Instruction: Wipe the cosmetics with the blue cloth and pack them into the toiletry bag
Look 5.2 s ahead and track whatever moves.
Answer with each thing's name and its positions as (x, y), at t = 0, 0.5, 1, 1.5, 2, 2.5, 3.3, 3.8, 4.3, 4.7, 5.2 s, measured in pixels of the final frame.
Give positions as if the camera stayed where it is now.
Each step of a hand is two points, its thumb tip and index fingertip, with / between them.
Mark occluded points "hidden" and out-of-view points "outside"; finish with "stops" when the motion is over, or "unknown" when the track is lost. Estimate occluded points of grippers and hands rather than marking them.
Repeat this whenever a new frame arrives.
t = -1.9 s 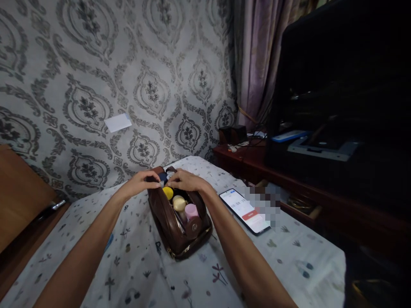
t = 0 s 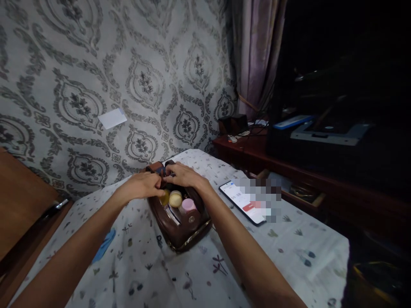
bottle with round cream-gold cap: (175, 199) (175, 199) (175, 199) (175, 199) (177, 196) (169, 188) (172, 193) (175, 193) (179, 193) stops
left hand: (164, 194)/(157, 192) (164, 198)/(161, 195) (163, 197)/(162, 187) (163, 196)/(162, 191) (183, 196)/(173, 197) (167, 192)/(167, 185) (171, 197)/(174, 191) (176, 194)/(173, 194) (170, 182)/(171, 184) (167, 193)/(158, 196) (165, 197)/(159, 196)
right hand: (164, 179)/(166, 177) (164, 179)/(166, 177) (164, 180)/(165, 177) (165, 181)/(165, 176) (167, 180)/(166, 177) (166, 179)/(165, 176) (170, 181)/(166, 176) (163, 168)/(167, 177) (163, 167)/(164, 171) stops

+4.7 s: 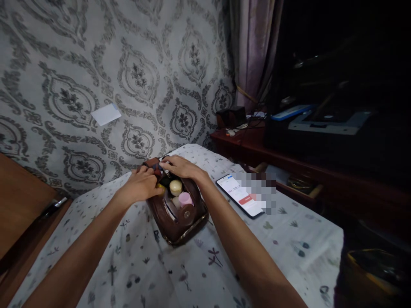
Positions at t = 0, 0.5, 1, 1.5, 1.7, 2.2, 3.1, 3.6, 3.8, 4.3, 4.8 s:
small jar with yellow lid: (161, 187) (162, 188) (160, 185) (160, 177) (160, 181) (162, 186) hidden hidden hidden hidden hidden
left hand: (163, 189)/(154, 191) (162, 192)/(156, 192) (161, 189)/(154, 184) (161, 180)/(155, 174) (163, 185)/(157, 179) (163, 190)/(160, 185) (142, 177)/(146, 169) (177, 196)/(173, 181) (177, 196)/(170, 182) (149, 184)/(150, 180) (143, 172)/(147, 168)
right hand: (159, 164)/(160, 166) (160, 166)/(159, 165) (161, 167)/(160, 164) (161, 166)/(161, 165) (161, 167)/(160, 165) (162, 167)/(159, 164) (156, 160)/(157, 165) (155, 164)/(156, 167) (153, 169)/(153, 165) (152, 178)/(150, 166) (155, 179)/(150, 169)

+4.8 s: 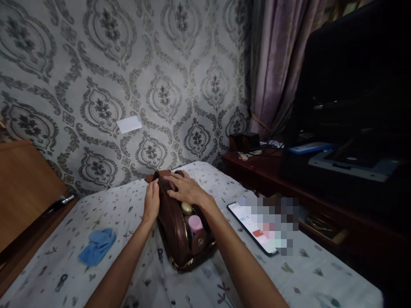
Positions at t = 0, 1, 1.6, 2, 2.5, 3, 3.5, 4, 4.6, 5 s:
left hand: (157, 183)/(160, 180) (165, 169)/(164, 167) (167, 167)/(164, 164) (168, 167)/(163, 161) (170, 178)/(171, 176) (172, 184)/(171, 175) (175, 190)/(174, 176) (194, 234)/(175, 196) (185, 224)/(177, 196) (187, 223)/(174, 194)
right hand: (168, 192)/(163, 181) (169, 193)/(165, 183) (168, 193)/(165, 184) (168, 194)/(165, 183) (173, 188)/(169, 176) (175, 184)/(170, 175) (192, 194)/(183, 193) (193, 196)/(185, 191) (192, 211)/(186, 190) (190, 212)/(188, 193)

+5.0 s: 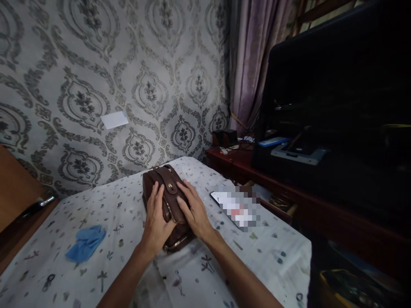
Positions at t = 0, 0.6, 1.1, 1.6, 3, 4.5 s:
left hand: (175, 209)/(163, 184) (176, 216)/(163, 186) (171, 212)/(163, 187) (148, 185)/(149, 179) (153, 162)/(149, 161) unknown
right hand: (178, 199)/(176, 183) (179, 196)/(176, 182) (171, 196)/(177, 183) (157, 210)/(174, 181) (160, 210)/(168, 186) (156, 214)/(168, 177)

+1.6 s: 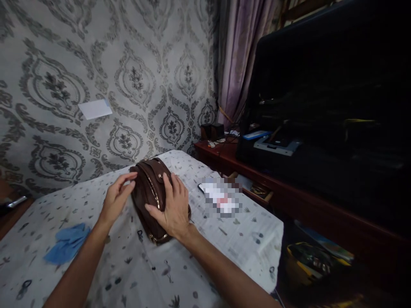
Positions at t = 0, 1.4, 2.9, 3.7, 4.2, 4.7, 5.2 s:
left hand: (135, 179)/(136, 173) (141, 155)/(137, 155) unknown
right hand: (145, 204)/(163, 174) (149, 204)/(157, 180) (145, 208)/(156, 170) (138, 182)/(151, 159) (139, 181)/(150, 163) (138, 182)/(142, 164) (135, 180)/(143, 166)

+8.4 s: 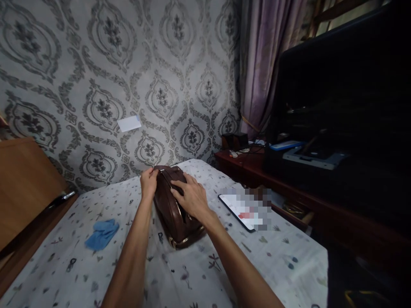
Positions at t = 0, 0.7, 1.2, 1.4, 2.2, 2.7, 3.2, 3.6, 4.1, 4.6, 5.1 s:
left hand: (159, 169)/(160, 172) (162, 169)/(163, 176) (173, 171)/(175, 167) (174, 171)/(176, 168) (174, 169)/(176, 173) (174, 168)/(177, 172) (163, 170)/(163, 175) (161, 172)/(161, 179) (165, 174)/(162, 183) (165, 172)/(170, 164) (183, 179)/(181, 178)
right hand: (172, 189)/(171, 182) (183, 183)/(180, 179) (185, 185)/(180, 182) (185, 184)/(179, 182) (179, 191)/(172, 188) (182, 189)/(178, 183) (176, 196)/(180, 182) (179, 200)/(179, 183) (176, 200)/(179, 180) (188, 191)/(196, 177) (187, 191)/(187, 180)

